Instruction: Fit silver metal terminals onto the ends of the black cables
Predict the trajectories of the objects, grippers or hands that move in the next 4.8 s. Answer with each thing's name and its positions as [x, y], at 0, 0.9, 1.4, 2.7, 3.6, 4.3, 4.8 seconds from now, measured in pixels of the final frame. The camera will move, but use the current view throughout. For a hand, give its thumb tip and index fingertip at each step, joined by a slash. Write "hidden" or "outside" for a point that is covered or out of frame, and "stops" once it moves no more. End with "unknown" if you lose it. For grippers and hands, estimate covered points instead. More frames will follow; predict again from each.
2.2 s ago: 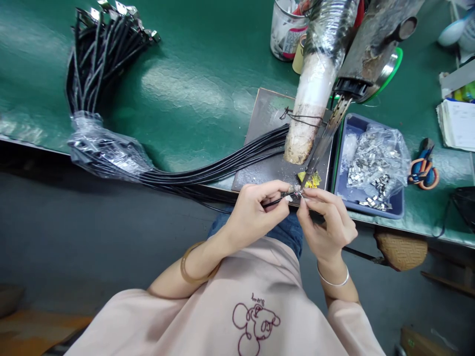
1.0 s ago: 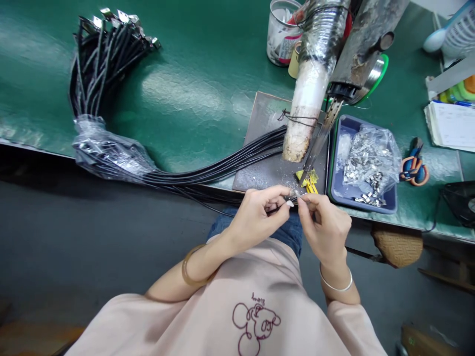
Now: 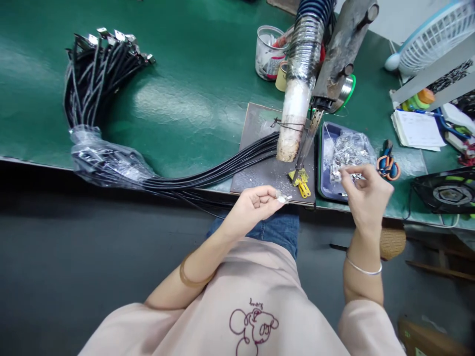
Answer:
black cable: [276, 199] [279, 203] [279, 204] [272, 196] [274, 195] [275, 202] [276, 218]
silver metal terminal: [342, 170] [300, 192] [297, 195] [294, 189] [291, 188] [294, 194] [283, 216]
left hand: [288, 203]/[280, 205] [286, 200]/[286, 209] [287, 201]/[287, 210] [287, 193]/[284, 200] [284, 192]/[283, 199] [287, 199]/[292, 202] [283, 225]/[284, 225]
right hand: [343, 174]/[344, 176] [304, 197]/[304, 192] [301, 200]/[299, 195] [298, 198]/[299, 199] [295, 196]/[296, 200] [298, 199]/[299, 202] [385, 201]/[400, 191]

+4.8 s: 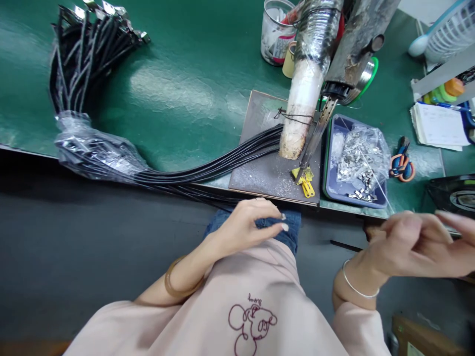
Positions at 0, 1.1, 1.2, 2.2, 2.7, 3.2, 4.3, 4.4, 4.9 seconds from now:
black cable: [276, 219] [282, 248] [282, 215] [273, 201] stops
silver metal terminal: hidden hidden [365, 178] [307, 191] [294, 194] stops
left hand: [284, 226]/[284, 226] [283, 251]/[287, 265] [290, 219]/[294, 225] [291, 198]/[289, 208] [292, 199]/[292, 205] [289, 202]/[288, 213] [290, 202]/[284, 205] stops
right hand: [400, 209]/[419, 197] [360, 184]/[365, 184] [365, 182]/[370, 181] [312, 197]/[311, 198] [300, 199]/[299, 198] [299, 201]/[297, 201] [299, 202]/[295, 198] [298, 204]/[294, 200] [300, 200]/[296, 199]

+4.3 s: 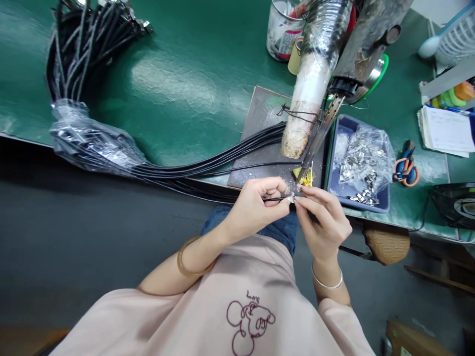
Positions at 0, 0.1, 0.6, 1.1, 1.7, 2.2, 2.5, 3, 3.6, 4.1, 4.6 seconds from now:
black cable: [275, 199] [275, 199] [274, 202] [273, 200] [274, 192] [274, 188] [274, 188] [274, 189] [274, 187] [272, 191] [274, 200]
silver metal terminal: [293, 196] [293, 196] [294, 197] [307, 191] [297, 191] [296, 186] [295, 186] [296, 186] [296, 185] [295, 190] [294, 197]
left hand: [290, 202]/[283, 205] [290, 203]/[282, 204] [291, 204]/[282, 206] [292, 200]/[285, 205] [293, 193]/[287, 198] [292, 190]/[288, 195] [290, 190]/[290, 195] [293, 190]/[289, 196] [291, 189]/[288, 194] [290, 191]/[282, 197] [290, 203]/[283, 206]
right hand: [299, 203]/[295, 199] [298, 205]/[294, 201] [300, 201]/[296, 200] [310, 199]/[309, 200] [300, 201]/[301, 202] [301, 193]/[300, 196] [301, 192]/[299, 194] [300, 195]/[299, 199] [299, 194]/[298, 196] [301, 198]/[302, 200] [301, 205]/[297, 202]

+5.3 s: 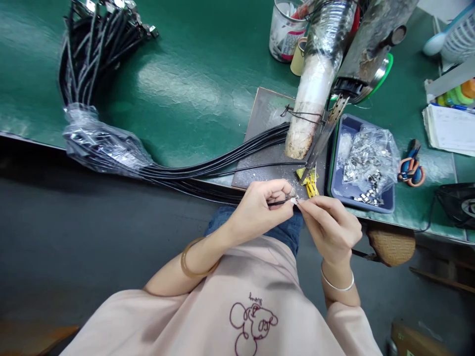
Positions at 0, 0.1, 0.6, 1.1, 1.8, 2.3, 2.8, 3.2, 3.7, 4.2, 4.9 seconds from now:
silver metal terminal: [297, 199] [296, 199] [297, 191] [302, 187] [296, 189] [298, 191] [299, 186] [298, 186] [299, 195] [297, 202] [298, 203]
left hand: [291, 203]/[286, 207] [290, 205]/[285, 209] [289, 196]/[285, 200] [292, 193]/[289, 198] [293, 192]/[286, 196] [295, 196]/[289, 200] [295, 187]/[289, 193] [295, 188]/[289, 194] [295, 198]/[290, 202] [294, 208]/[285, 212] [295, 206]/[289, 208]
right hand: [305, 207]/[299, 205] [303, 207]/[298, 204] [348, 214]/[371, 205] [306, 197]/[307, 201] [303, 198]/[306, 201] [308, 200]/[310, 203] [305, 197]/[306, 199] [305, 200]/[307, 205] [306, 202]/[305, 200] [306, 207]/[301, 202] [308, 211]/[305, 209]

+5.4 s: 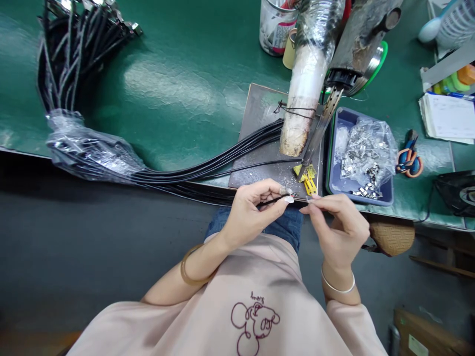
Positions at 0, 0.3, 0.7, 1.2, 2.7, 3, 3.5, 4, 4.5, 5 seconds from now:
black cable: [270, 202] [270, 200] [271, 200] [274, 204] [272, 201] [272, 197] [276, 199] [279, 204] [272, 201] [272, 201]
left hand: [290, 201]/[286, 202] [291, 200]/[287, 201] [291, 195]/[288, 198] [291, 202]/[285, 204] [291, 194]/[288, 199] [291, 194]/[291, 198] [291, 199]/[291, 206] [290, 202]/[297, 208] [291, 199]/[292, 203] [291, 198]/[289, 200]
right hand: [310, 207]/[309, 208] [299, 206]/[299, 207] [300, 205]/[300, 206] [302, 206]/[296, 202] [298, 203]/[297, 203] [302, 200]/[304, 200] [301, 205]/[302, 206] [303, 204]/[303, 207] [306, 205]/[304, 203] [307, 205]/[303, 202]

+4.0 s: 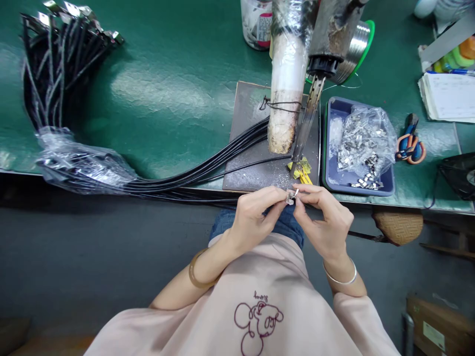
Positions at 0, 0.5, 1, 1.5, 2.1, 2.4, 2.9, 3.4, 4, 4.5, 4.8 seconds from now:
black cable: [275, 203] [267, 200] [266, 200] [267, 194] [269, 192] [269, 188] stops
silver metal terminal: [293, 193] [286, 191] [286, 190] [292, 185] stops
left hand: [285, 199]/[292, 205] [286, 197]/[287, 200] [286, 195]/[285, 198] [288, 190]/[285, 194] [289, 189]/[285, 194] [288, 188]/[285, 191] [289, 186]/[285, 191] [288, 185]/[281, 192] [290, 187]/[283, 192] stops
right hand: [299, 201]/[298, 203] [302, 201]/[299, 200] [303, 201]/[298, 199] [297, 197]/[297, 199] [296, 193]/[297, 200] [295, 191]/[297, 196] [296, 191]/[298, 198] [297, 190]/[296, 195] [296, 190]/[298, 197] [297, 188]/[297, 192] [296, 191]/[297, 197]

